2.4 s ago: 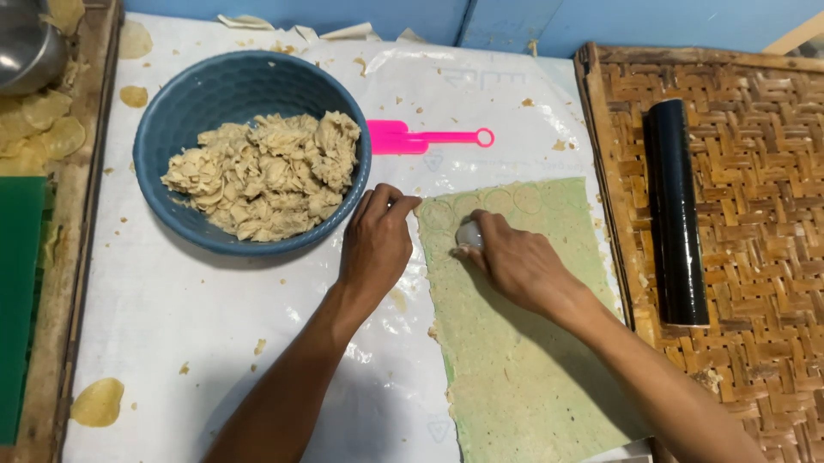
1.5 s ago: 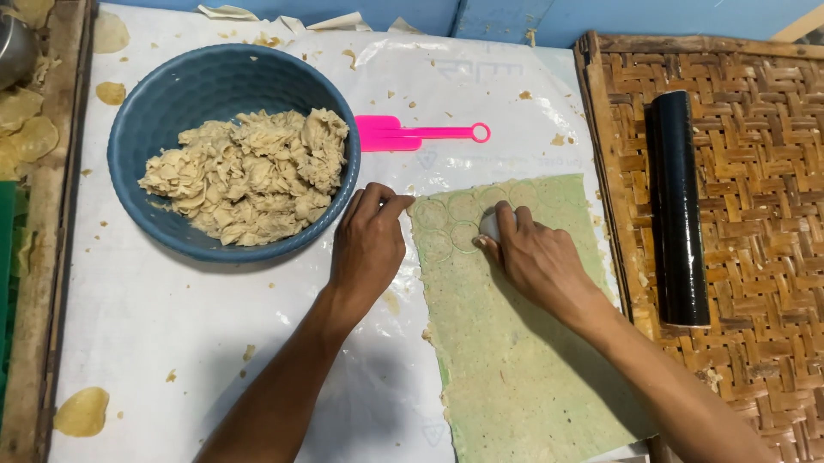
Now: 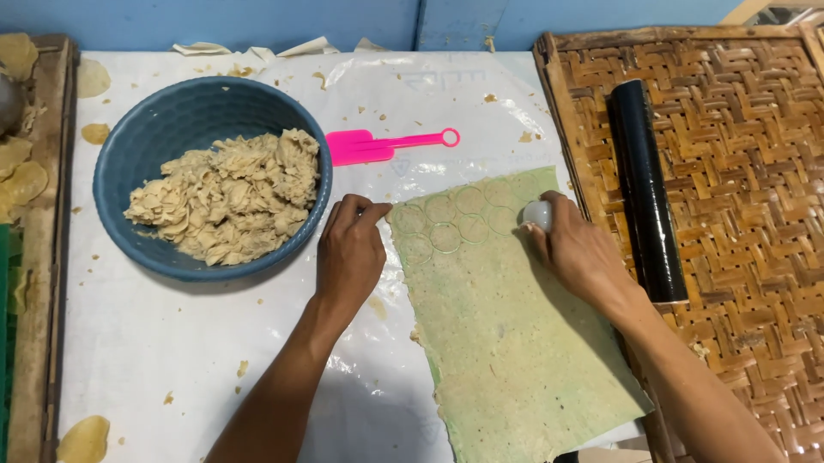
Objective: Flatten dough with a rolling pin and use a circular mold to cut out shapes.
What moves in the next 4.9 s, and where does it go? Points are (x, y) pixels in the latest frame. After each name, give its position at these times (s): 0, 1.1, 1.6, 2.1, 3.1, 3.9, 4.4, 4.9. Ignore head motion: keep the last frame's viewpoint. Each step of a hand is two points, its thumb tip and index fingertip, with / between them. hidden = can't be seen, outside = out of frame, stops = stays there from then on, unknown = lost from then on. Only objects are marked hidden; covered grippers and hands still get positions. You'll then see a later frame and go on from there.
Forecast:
small translucent white circular mold: (537, 216) (550, 212) (556, 210) (549, 209) (414, 279) (454, 271) (446, 271) (484, 261)
right hand: (534, 228)/(544, 203) (540, 227)/(555, 207) (554, 222)/(568, 206) (543, 217)/(565, 208) (414, 293)/(423, 255) (451, 282)/(460, 253) (444, 282)/(455, 251) (485, 270)/(493, 242)

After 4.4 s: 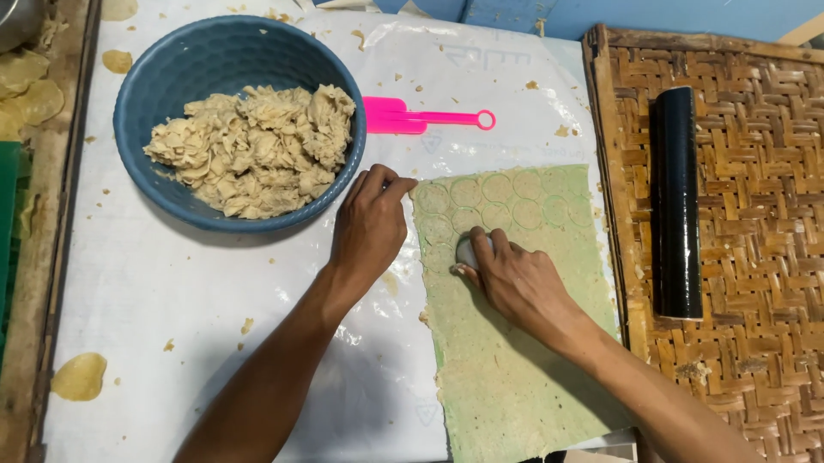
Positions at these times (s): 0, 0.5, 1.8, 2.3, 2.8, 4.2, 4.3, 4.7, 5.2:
small translucent white circular mold: (469, 252) (510, 247) (531, 241) (529, 242) (563, 241) (585, 237) (584, 235) (579, 395) (574, 453)
green sheet with flattened dough: (519, 314) (519, 314) (519, 314) (519, 314) (519, 314) (519, 314) (519, 314) (519, 314) (511, 295)
left hand: (392, 195)/(413, 185) (392, 196)/(413, 187) (389, 198)/(412, 188) (387, 198)/(412, 188) (389, 198)/(415, 187) (389, 197)/(416, 187) (389, 197)/(416, 187) (387, 202)/(409, 186) (381, 203)/(402, 169)
right hand: (467, 263)/(480, 232) (511, 256)/(521, 229) (529, 250)/(537, 226) (523, 250)/(537, 228) (563, 252)/(573, 227) (580, 244)/(603, 235) (580, 240)/(602, 234) (593, 399)/(575, 375) outside/(563, 433)

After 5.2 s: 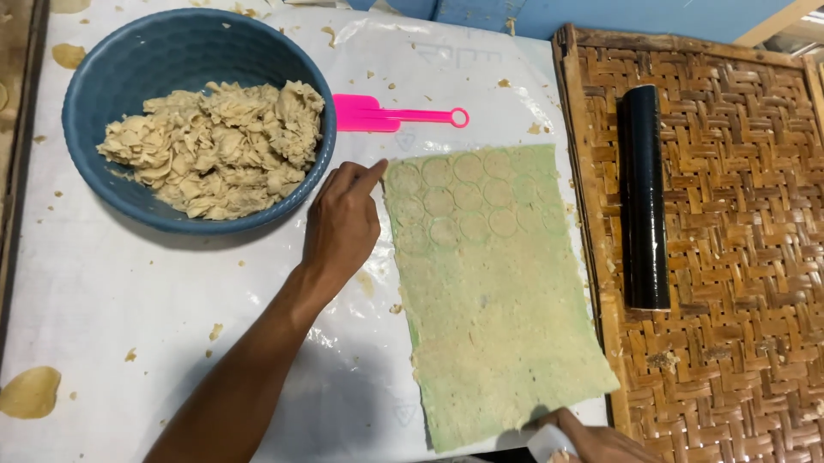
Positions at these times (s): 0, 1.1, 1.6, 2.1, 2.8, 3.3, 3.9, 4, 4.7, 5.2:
small translucent white circular mold: (550, 444) (410, 259) (409, 256) (453, 250) (434, 249) (487, 249) (469, 246) (469, 244) (501, 239) (499, 239)
green sheet with flattened dough: (491, 291) (482, 263) stops
left hand: (362, 199)/(383, 164) (361, 184)/(372, 154) (366, 182)/(366, 145) (366, 183)/(368, 147) (359, 184)/(364, 151) (361, 185)/(370, 156) stops
right hand: outside/(539, 425) (407, 269)/(423, 239) (405, 271)/(420, 237) (451, 260)/(461, 232) (429, 263)/(447, 233) (487, 262)/(495, 229) (465, 258)/(480, 227) (463, 252)/(481, 226) (496, 248)/(511, 228) (498, 246)/(506, 228)

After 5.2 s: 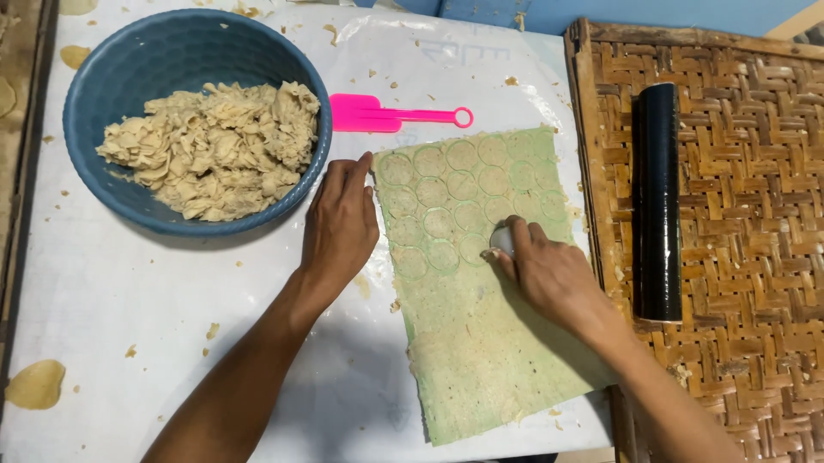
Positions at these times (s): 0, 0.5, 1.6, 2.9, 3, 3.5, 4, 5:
small translucent white circular mold: (502, 240) (534, 235) (560, 229) (518, 413) (506, 389) (414, 257) (405, 254) (442, 253)
left hand: (364, 189)/(370, 158) (365, 190)/(371, 159) (366, 192)/(370, 156) (352, 191)/(348, 146) (354, 191)/(349, 145) (357, 186)/(354, 144) stops
right hand: (500, 248)/(510, 229) (536, 243)/(544, 220) (556, 239)/(578, 226) (516, 423)/(514, 384) (503, 397)/(501, 365) (413, 271)/(425, 238) (400, 266)/(420, 235) (437, 264)/(454, 233)

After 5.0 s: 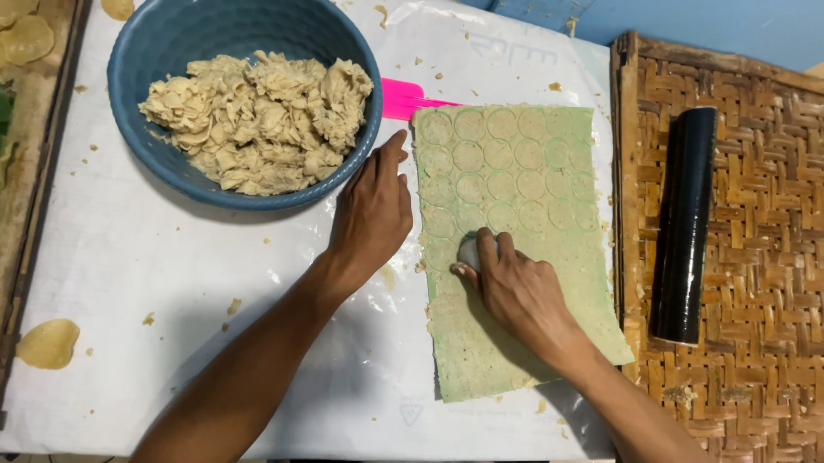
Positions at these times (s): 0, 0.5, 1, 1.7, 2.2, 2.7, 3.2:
small translucent white circular mold: (471, 252) (522, 252) (504, 247) (562, 248) (538, 243) (547, 241) (568, 245)
right hand: (466, 262)/(484, 233) (520, 268)/(533, 237) (497, 251)/(516, 232) (561, 265)/(571, 238) (534, 248)/(551, 236) (541, 249)/(552, 239) (567, 253)/(579, 239)

